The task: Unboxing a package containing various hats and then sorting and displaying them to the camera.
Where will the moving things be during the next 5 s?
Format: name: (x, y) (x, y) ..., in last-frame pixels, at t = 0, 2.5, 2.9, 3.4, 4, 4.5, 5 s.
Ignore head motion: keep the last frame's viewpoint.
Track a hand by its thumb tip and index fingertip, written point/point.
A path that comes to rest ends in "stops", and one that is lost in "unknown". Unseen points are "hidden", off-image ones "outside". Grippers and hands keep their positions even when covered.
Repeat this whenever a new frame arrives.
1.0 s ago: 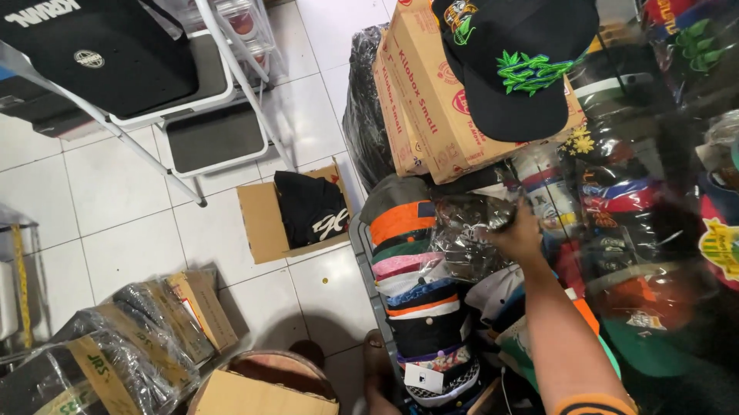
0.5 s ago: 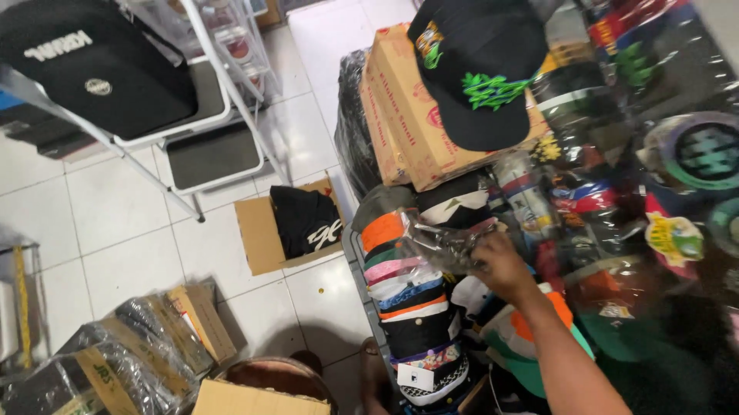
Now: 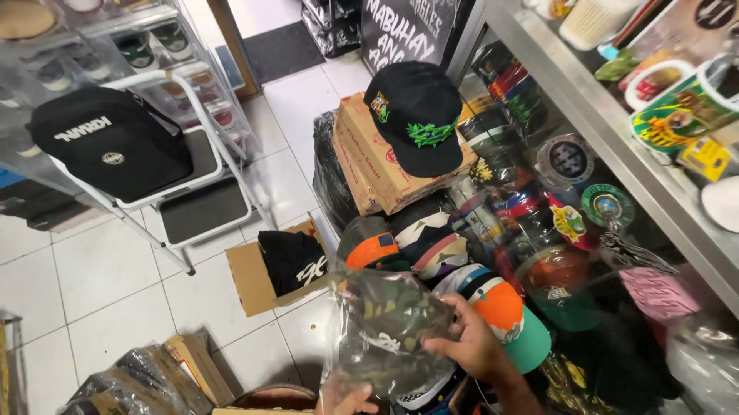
camouflage hat in clear plastic bag: (387, 334) (414, 155) hidden hidden hidden hidden hidden
taped cardboard box with white label: (260, 412) outside outside outside outside outside outside
left hand: (364, 386)/(356, 354) outside outside outside outside outside outside
right hand: (431, 350)/(435, 312) (397, 245)/(409, 228) outside outside outside outside outside

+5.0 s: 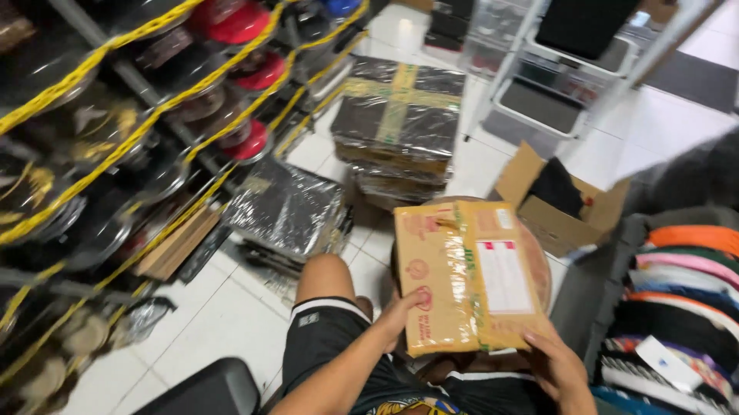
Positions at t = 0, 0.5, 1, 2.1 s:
taped cardboard box with white label: (468, 277) (364, 168) (75, 266) (177, 327)
left hand: (422, 297)/(422, 286) (304, 271)/(286, 210) (35, 345)/(44, 322) (173, 366)/(172, 359)
right hand: (531, 341)/(526, 317) (452, 241)/(426, 242) (321, 290)/(315, 273) (373, 287)/(370, 279)

